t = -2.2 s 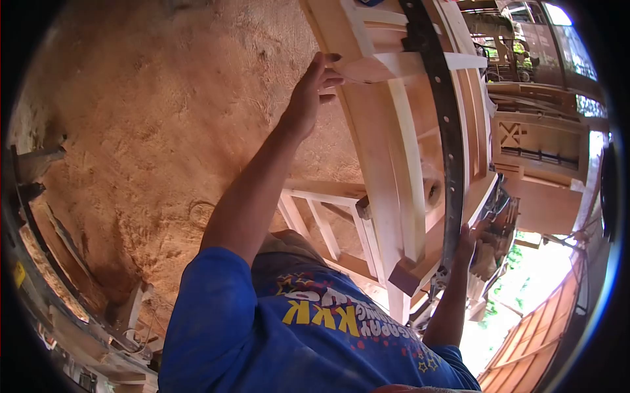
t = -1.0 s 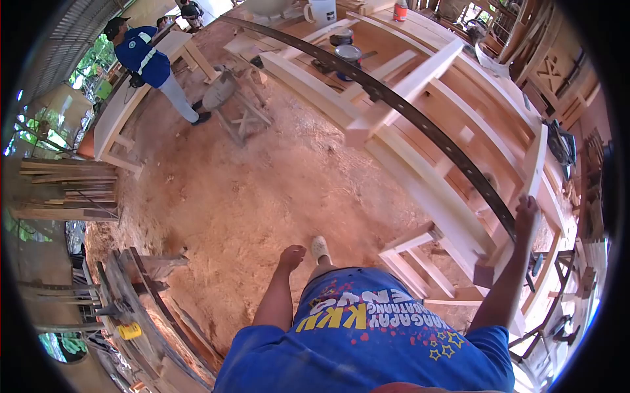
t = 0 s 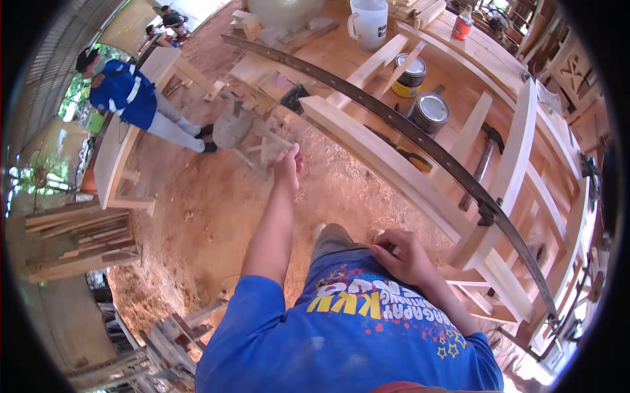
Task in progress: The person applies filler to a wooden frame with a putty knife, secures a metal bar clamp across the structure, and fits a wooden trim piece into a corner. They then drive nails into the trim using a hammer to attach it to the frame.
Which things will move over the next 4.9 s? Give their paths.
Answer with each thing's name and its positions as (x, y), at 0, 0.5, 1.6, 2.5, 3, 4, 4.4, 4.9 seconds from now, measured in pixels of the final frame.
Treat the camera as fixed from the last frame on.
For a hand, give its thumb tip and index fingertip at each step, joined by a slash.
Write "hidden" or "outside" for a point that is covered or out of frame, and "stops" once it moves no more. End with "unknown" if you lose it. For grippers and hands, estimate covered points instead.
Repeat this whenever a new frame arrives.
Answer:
dark metal putty knife: (293, 97) (290, 93) (337, 219) (436, 320) (455, 302) (476, 280) (478, 277) (471, 279)
small wooden board with pink filler: (277, 86) (277, 86) (273, 89) (429, 261) (504, 227) (494, 145) stops
left hand: (295, 145)/(295, 149) (290, 101)/(287, 106) (269, 95)/(273, 99) (405, 260)/(416, 231) (513, 248)/(513, 225) (504, 147)/(501, 132) (504, 150)/(501, 136) (504, 152)/(501, 138)
right hand: (374, 249)/(376, 247) (300, 180)/(308, 181) (337, 226)/(356, 216) (412, 332)/(426, 322) (445, 331)/(453, 317) (472, 282)/(476, 271) (476, 280)/(478, 270) (464, 287)/(469, 275)

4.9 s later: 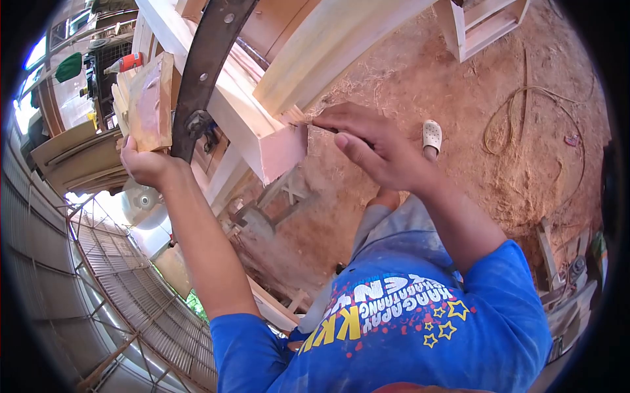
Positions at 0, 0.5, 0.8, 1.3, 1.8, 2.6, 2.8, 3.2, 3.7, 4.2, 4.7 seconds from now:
dark metal putty knife: (323, 126) (309, 153) (335, 139) (320, 122) (338, 171) (294, 190) (282, 225) (242, 260) (197, 251) (215, 232) (211, 222)
small wooden board with pink filler: (150, 103) (151, 100) (152, 100) (149, 99) (150, 100) (155, 95) (155, 94) (127, 158) (216, 252) (212, 225) (204, 212)
left hand: (130, 139)/(131, 129) (130, 138)/(131, 130) (129, 136)/(131, 127) (130, 136)/(129, 129) (129, 136)/(130, 127) (126, 141)/(132, 130) (125, 142)/(130, 131) (122, 205)/(122, 180) (209, 267)/(212, 249) (216, 235)/(219, 230) (246, 227)/(248, 223)
right hand: (341, 139)/(321, 123) (307, 173)/(300, 143) (358, 150)/(323, 130) (336, 150)/(310, 142) (349, 179)/(321, 155) (302, 218)/(288, 179) (283, 232)/(264, 202) (248, 273)/(228, 251) (190, 255)/(184, 240) (206, 232)/(206, 222) (208, 222)/(209, 217)

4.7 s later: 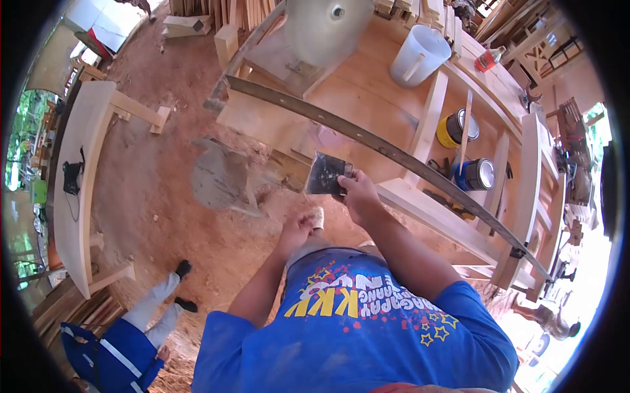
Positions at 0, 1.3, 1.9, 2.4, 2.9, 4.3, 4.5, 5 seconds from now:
dark metal putty knife: (327, 175) (349, 157) stops
long metal bar clamp: (453, 192) (453, 192) (453, 192) (462, 214) (462, 214) (480, 196) (481, 196) (485, 197)
pale wooden frame: (537, 211) (537, 211) (537, 211) (523, 224) (525, 213) (526, 207) stops
left hand: (314, 220)/(315, 218) (384, 258)/(380, 255) (512, 273)/(508, 258) (524, 239)/(520, 238) (527, 242)/(525, 245) (529, 225)/(525, 225) stops
right hand: (339, 178)/(339, 172) (422, 303)/(419, 305) (479, 330)/(473, 330) (550, 286)/(550, 284) (553, 264)/(548, 266) (557, 253)/(552, 253) (556, 250)/(552, 251) (557, 248)/(553, 248)

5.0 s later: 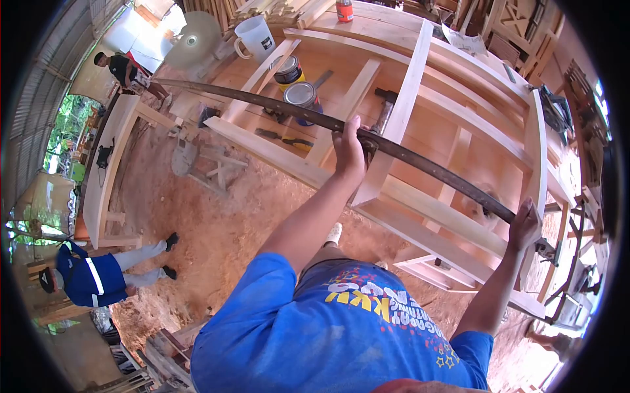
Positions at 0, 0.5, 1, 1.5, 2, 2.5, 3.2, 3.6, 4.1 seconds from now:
long metal bar clamp: (376, 141) (377, 143) (388, 143) (392, 134) (503, 159) stops
pale wooden frame: (458, 147) (467, 160) (498, 134) stops
left hand: (353, 118)/(359, 127) (349, 115)/(364, 124) (352, 113)/(360, 121) (357, 118)/(376, 126) (372, 213)/(372, 208) (363, 354)/(362, 351) (351, 359)/(351, 354) outside (362, 391)/(363, 386)
right hand: (528, 199)/(523, 204) (529, 203)/(524, 214) (435, 294)/(437, 298) (396, 322)/(391, 324) (289, 343)/(285, 342) (277, 360)/(273, 358) outside outside outside

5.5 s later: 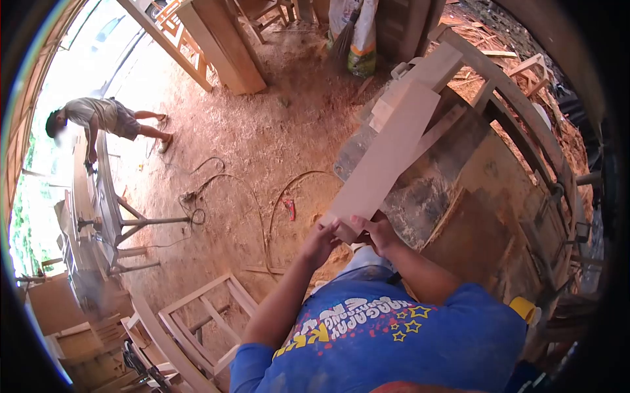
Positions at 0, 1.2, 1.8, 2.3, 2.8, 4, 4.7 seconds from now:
mitered wooden trim piece: (384, 157) (239, 344) (231, 388) (223, 390) (220, 386) (211, 381) (223, 381)
left hand: (333, 222)/(337, 217) outside outside outside outside outside outside
right hand: (357, 213)/(356, 206) outside/(191, 381) outside outside outside outside outside/(200, 391)

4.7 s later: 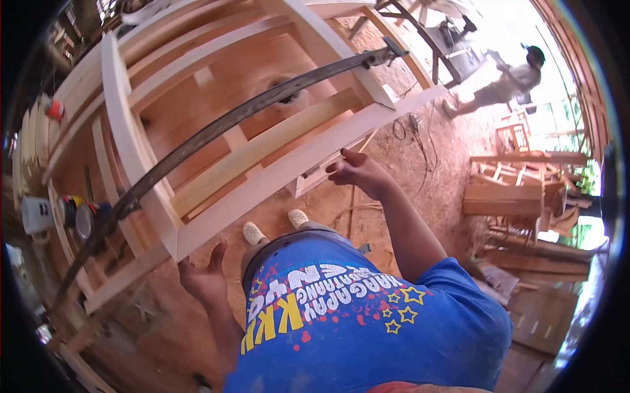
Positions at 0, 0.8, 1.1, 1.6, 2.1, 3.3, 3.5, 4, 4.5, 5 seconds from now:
mitered wooden trim piece: (285, 172) (300, 160) (301, 159) (304, 156) (295, 161) (299, 178) (309, 175) (319, 175) (292, 200) (286, 205)
left hand: (216, 248)/(186, 242) (202, 241)/(184, 238) (205, 237)/(184, 238) (198, 245)/(182, 239) (191, 253)/(182, 246) (171, 260)/(159, 258) (175, 255)/(162, 254) (176, 259)/(169, 262) (197, 262)/(183, 258) (193, 237)/(175, 225)
right hand: (337, 162)/(331, 157) (369, 128)/(380, 119) (373, 127)/(375, 120) (379, 126)/(383, 100) (382, 126)/(387, 100) (378, 126)/(379, 103) (378, 125)/(378, 103) (375, 123)/(373, 109) (395, 140)/(396, 130) (393, 129)/(398, 119)

